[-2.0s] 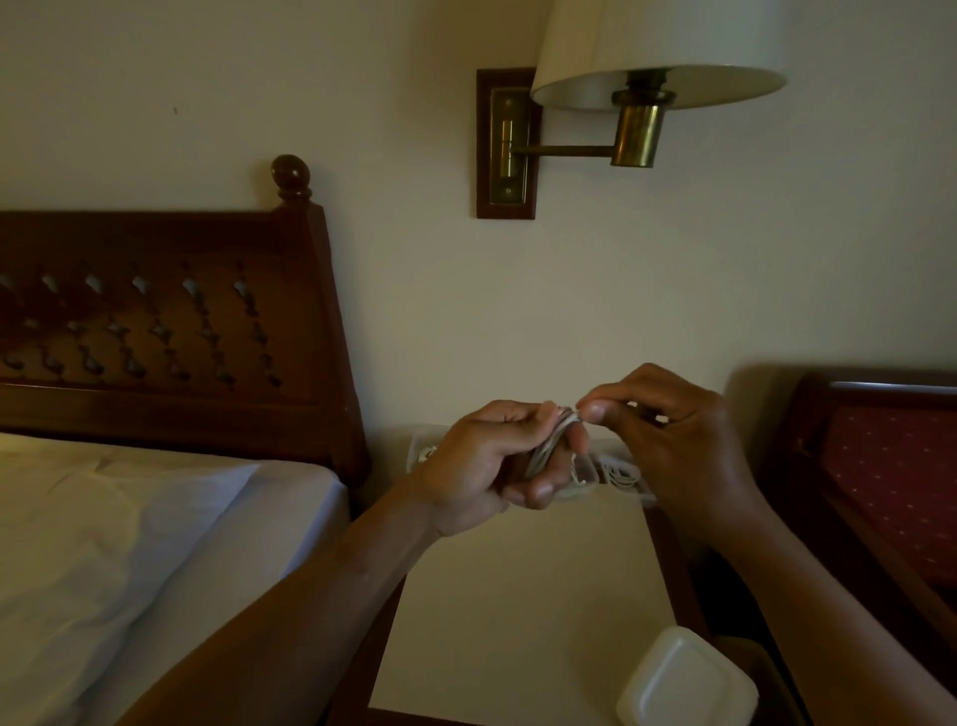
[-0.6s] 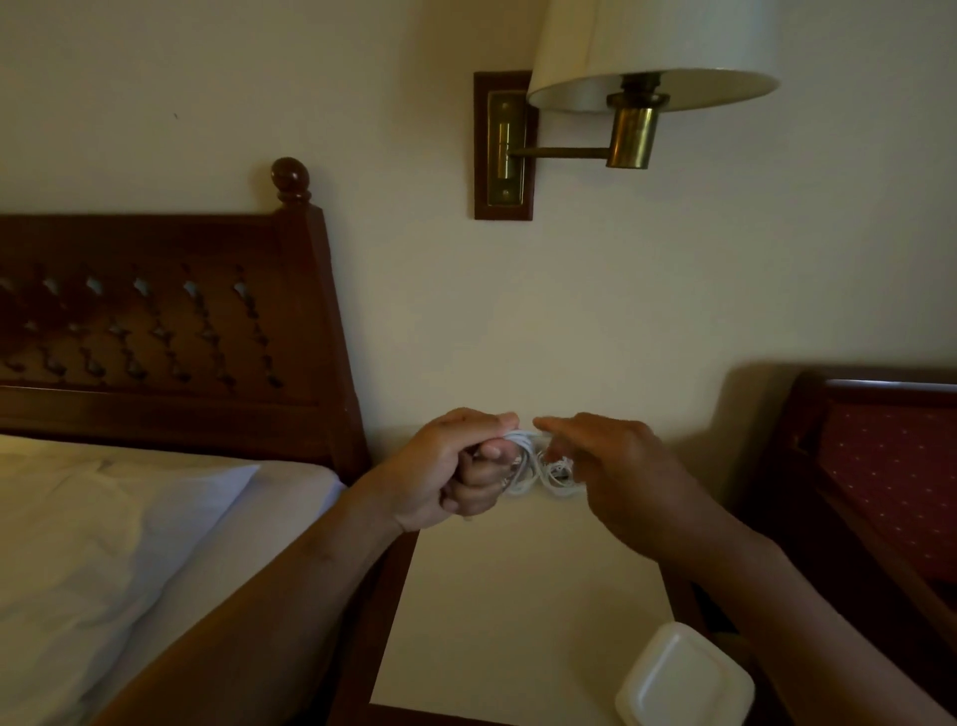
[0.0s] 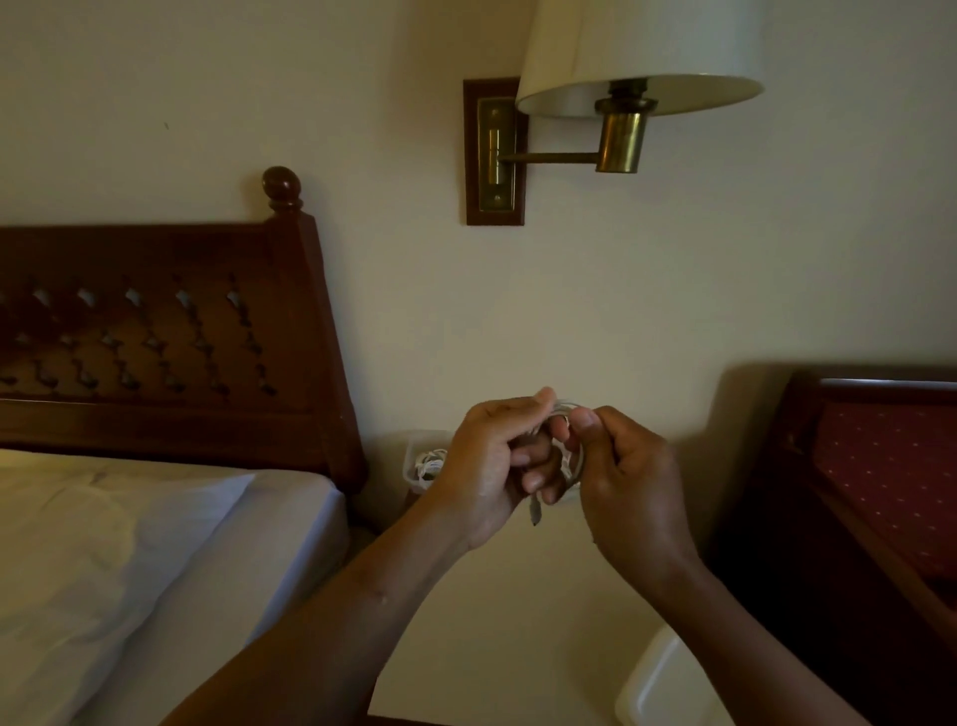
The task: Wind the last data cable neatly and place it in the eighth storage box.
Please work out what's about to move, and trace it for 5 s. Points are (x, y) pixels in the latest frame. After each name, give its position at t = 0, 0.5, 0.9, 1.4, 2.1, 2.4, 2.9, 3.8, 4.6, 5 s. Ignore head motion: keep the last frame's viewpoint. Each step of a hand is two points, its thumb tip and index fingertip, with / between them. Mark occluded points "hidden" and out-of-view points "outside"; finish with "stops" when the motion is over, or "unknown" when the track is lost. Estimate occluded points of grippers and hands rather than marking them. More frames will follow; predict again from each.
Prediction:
coiled white data cable: (562, 446) (556, 448) (551, 445) (534, 441) (552, 460) (536, 446) (547, 444) (556, 438) (548, 457) (548, 473)
left hand: (550, 389)/(569, 441) (537, 393)/(531, 433) (533, 390)/(528, 429) (512, 400)/(517, 435) (530, 428)/(528, 442) (511, 397)/(509, 434) (520, 394)/(521, 433) (540, 408)/(539, 441) (551, 402)/(545, 453) (533, 427)/(521, 461)
right hand: (587, 409)/(562, 444) (593, 438)/(571, 436) (581, 417)/(573, 398) (542, 447)/(547, 414) (538, 392)/(544, 386) (582, 355)/(592, 360) (553, 456)/(534, 447) (551, 450)/(557, 430) (557, 485)/(542, 489) (567, 503)/(562, 492)

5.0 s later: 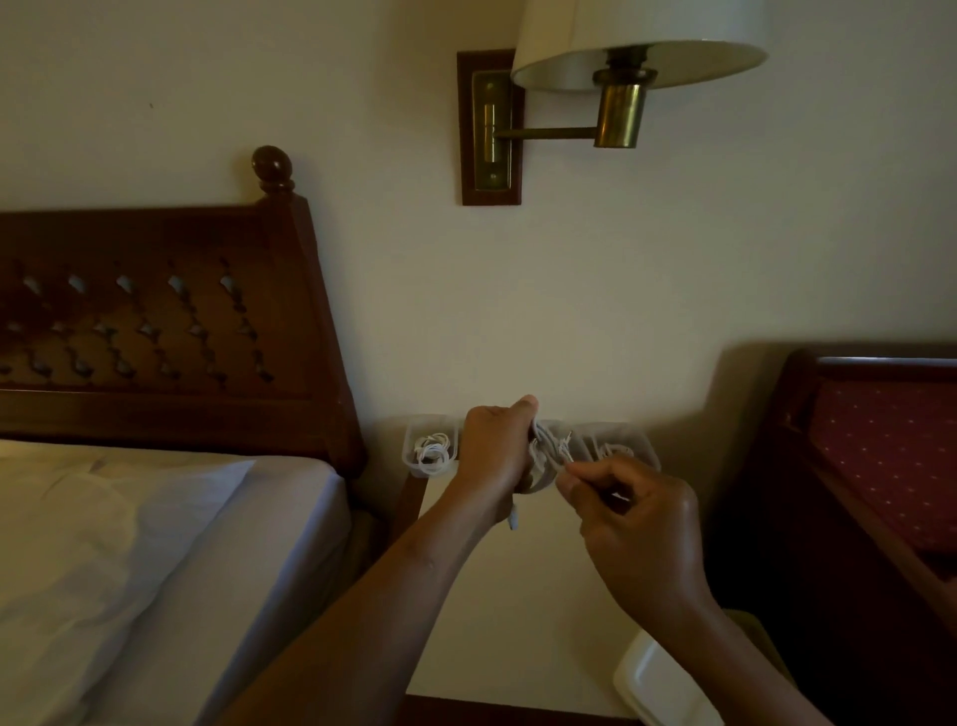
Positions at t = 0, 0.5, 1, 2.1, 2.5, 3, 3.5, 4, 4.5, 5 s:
coiled white data cable: (547, 452) (544, 451) (552, 478) (566, 449) (550, 458) (559, 449) (575, 428) (575, 443) (582, 451) (601, 459)
left hand: (532, 407)/(519, 441) (530, 418)/(520, 438) (549, 439)/(522, 458) (520, 458)/(533, 473) (564, 443)/(549, 451) (555, 442)/(536, 443) (531, 433)/(544, 465) (513, 462)/(531, 458) (531, 460)/(533, 466) (561, 460)/(561, 490)
right hand: (566, 480)/(561, 470) (561, 470)/(554, 496) (569, 505)/(558, 489) (592, 450)/(584, 453) (571, 452)/(561, 466) (583, 449)/(572, 456) (601, 424)/(588, 435) (605, 437)/(596, 450) (607, 445)/(601, 463) (621, 464)/(613, 466)

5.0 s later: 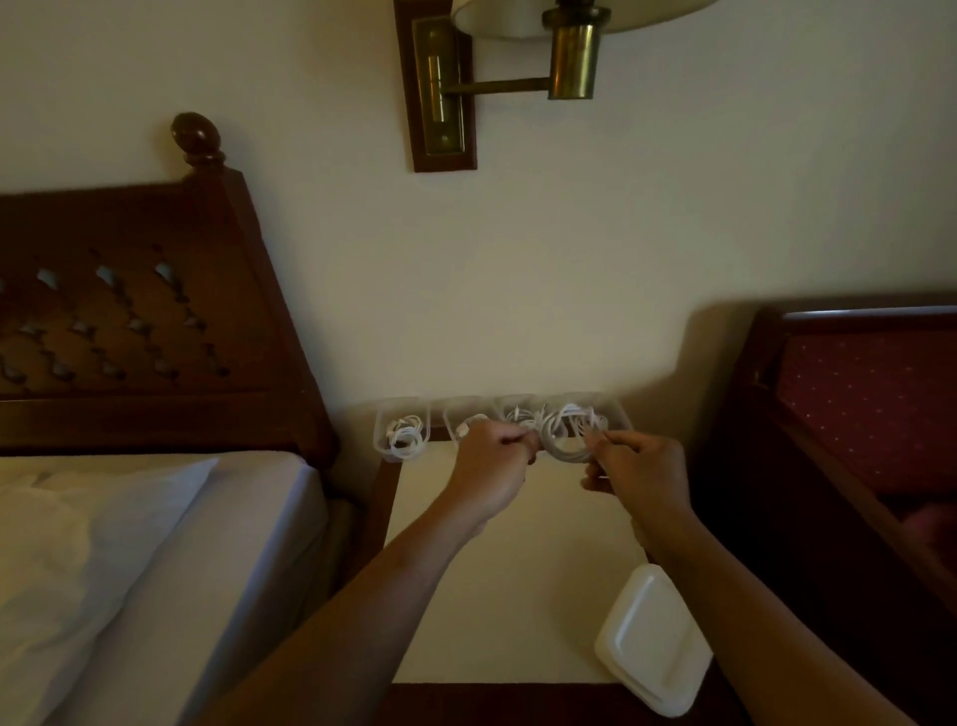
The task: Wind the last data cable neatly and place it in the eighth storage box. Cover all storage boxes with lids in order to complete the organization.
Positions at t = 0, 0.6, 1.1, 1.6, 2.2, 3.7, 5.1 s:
coiled white data cable: (570, 433) (615, 410) (592, 422) (589, 423) (589, 423) (589, 423) hidden
clear plastic storage box: (597, 418) (597, 418) (597, 418) (593, 408) (611, 448) (595, 511) (589, 525)
white plastic lid: (656, 638) (656, 638) (656, 638) (656, 638) (656, 638) (623, 437) (595, 515)
left hand: (530, 436)/(532, 467) (560, 501)/(549, 469) (563, 505)/(550, 472) (562, 506)/(550, 473) (554, 517)/(546, 486) (559, 539)/(565, 530) (559, 509)/(566, 528)
right hand: (591, 436)/(583, 439) (636, 401)/(637, 422) (610, 417)/(614, 415) (613, 406)/(613, 403) (634, 484)/(639, 490) (628, 478)/(614, 461) (584, 536)/(607, 493)

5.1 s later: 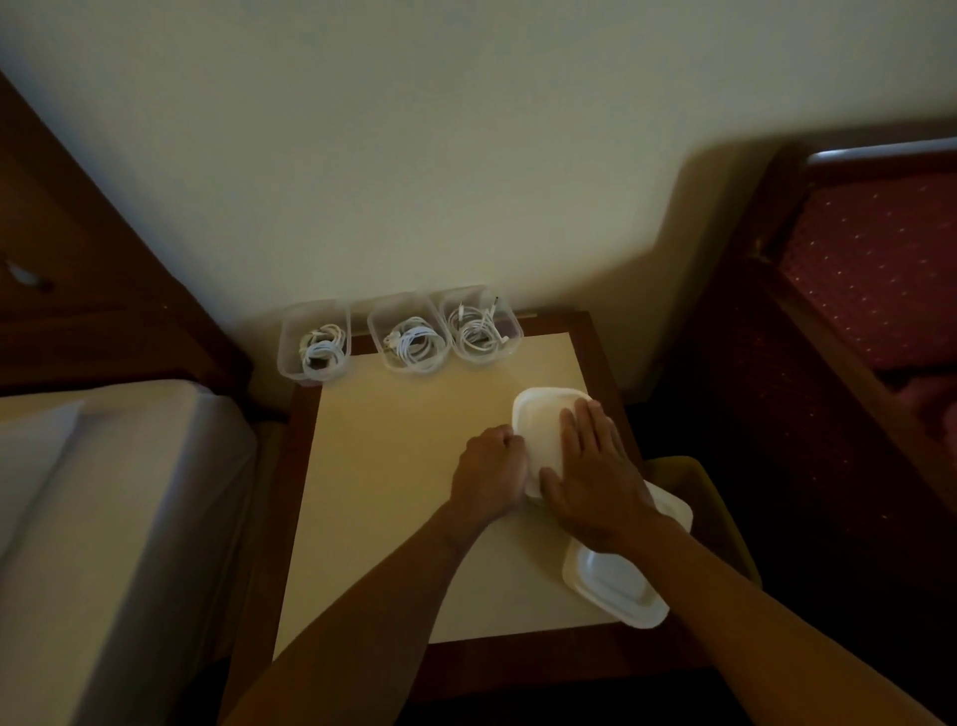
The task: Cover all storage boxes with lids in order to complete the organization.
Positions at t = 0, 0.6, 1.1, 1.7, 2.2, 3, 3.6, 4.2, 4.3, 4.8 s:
clear plastic storage box: (547, 457) (552, 443) (568, 359) (561, 326) stops
clear plastic storage box: (478, 323) (478, 323) (478, 323) (478, 323) (490, 350) (495, 477) stops
white plastic lid: (555, 439) (558, 428) (571, 348) (562, 314) stops
white plastic lid: (628, 563) (628, 563) (628, 563) (628, 563) (628, 563) (627, 551) (628, 535) (600, 456) (572, 381) (496, 469)
left hand: (512, 433)/(521, 454) (485, 399)/(491, 419) (488, 431)/(470, 392) (487, 431)/(472, 392) (448, 416)/(452, 400) (446, 460)/(454, 472) (447, 466)/(454, 477) (449, 465)/(454, 477) (450, 468)/(453, 476) (438, 483)/(468, 489)
right hand: (542, 466)/(570, 408) (527, 440)/(550, 395) (537, 361)/(557, 328) (528, 319)/(536, 301) (523, 397)/(509, 391) (625, 498)/(627, 467) (634, 478)/(633, 461) (610, 397)/(608, 379) (578, 394)/(573, 376) (506, 535)/(472, 499)

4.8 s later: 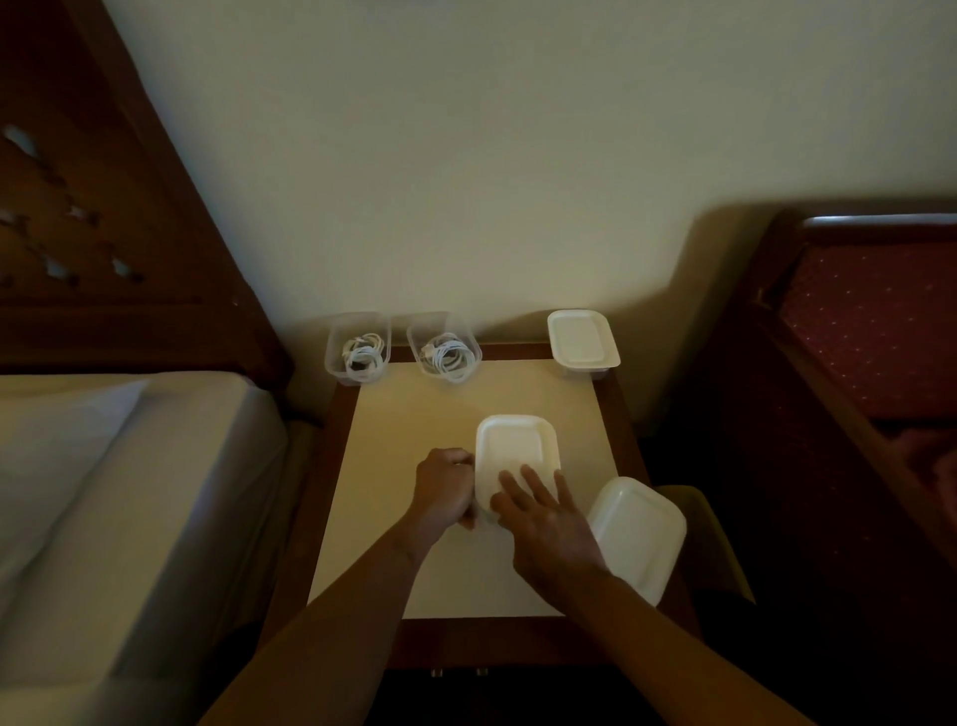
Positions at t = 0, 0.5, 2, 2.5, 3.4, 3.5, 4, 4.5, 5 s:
clear plastic storage box: (516, 479) (515, 482) (513, 482) (520, 385) (519, 353) stops
clear plastic storage box: (444, 347) (444, 347) (444, 347) (444, 347) (443, 345) (449, 352) (482, 482) (516, 500) (513, 500)
white plastic lid: (517, 466) (518, 469) (514, 471) (519, 374) (518, 340) stops
white plastic lid: (637, 539) (637, 539) (637, 539) (637, 539) (637, 539) (637, 539) (637, 539) (622, 540) (626, 505)
left hand: (464, 475)/(490, 482) (467, 453)/(469, 478) (455, 447)/(456, 465) (467, 462)/(459, 422) (461, 453)/(454, 421) (432, 435)/(431, 418) (438, 468)/(445, 472) (467, 478)/(477, 493) (467, 480)/(479, 489)
right hand: (522, 527)/(493, 493) (504, 511)/(497, 483) (473, 516)/(497, 461) (496, 412)/(506, 374) (477, 384)/(469, 369) (473, 393)/(462, 383) (520, 562)/(495, 532) (639, 504)/(646, 482) (627, 453)/(618, 445)

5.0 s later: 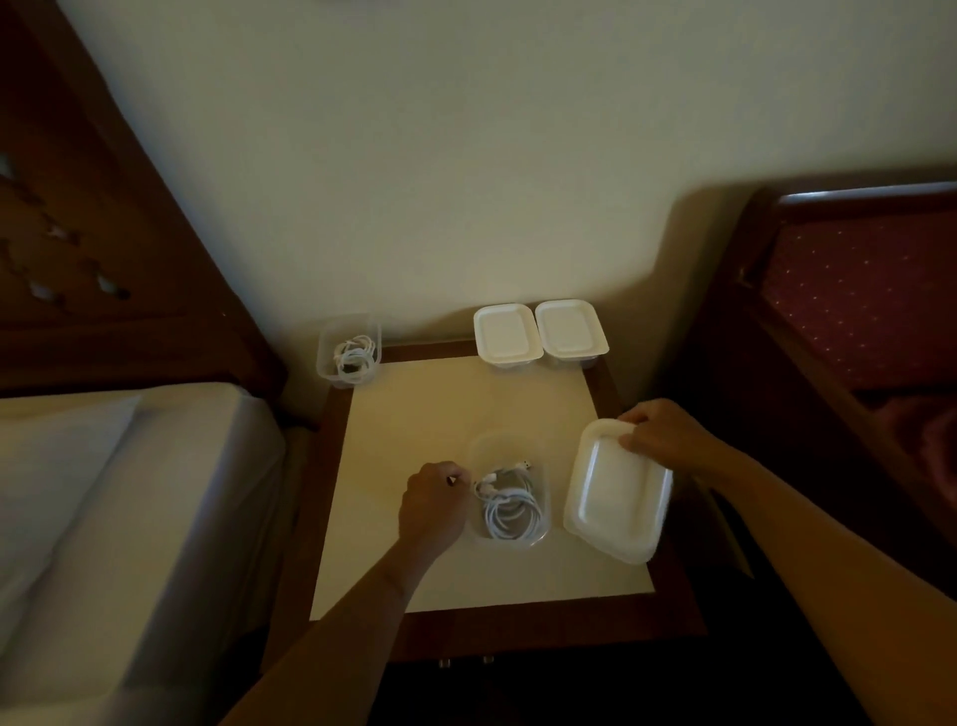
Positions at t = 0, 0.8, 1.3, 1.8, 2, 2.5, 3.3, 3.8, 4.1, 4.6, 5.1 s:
clear plastic storage box: (510, 491) (505, 489) (503, 498) (504, 506) (503, 506) (502, 505) (465, 441) (442, 354) stops
clear plastic storage box: (350, 352) (350, 352) (350, 352) (350, 352) (350, 352) (350, 352) (350, 352) (350, 352) (350, 352) (358, 358) (427, 472)
white plastic lid: (619, 488) (507, 477) (505, 487) (507, 490) (506, 490) (500, 491) (460, 428) (437, 341) stops
left hand: (463, 474)/(476, 482) (457, 475)/(473, 485) (468, 485)/(468, 482) (479, 435)/(478, 460) (479, 430)/(486, 472) (482, 476)/(469, 433) (412, 455)/(402, 420) (415, 453)/(405, 418) (415, 454)/(405, 417) (407, 452)/(398, 423) (381, 457)/(391, 474)
right hand: (618, 438)/(609, 431) (530, 549)/(496, 517) (497, 508)/(504, 489) (491, 505)/(512, 446) (488, 507)/(514, 442) (510, 481)/(527, 436) (436, 466)/(452, 413) (419, 369)/(433, 333) (418, 363)/(426, 326) (377, 388)/(371, 383) (463, 518)/(445, 509)

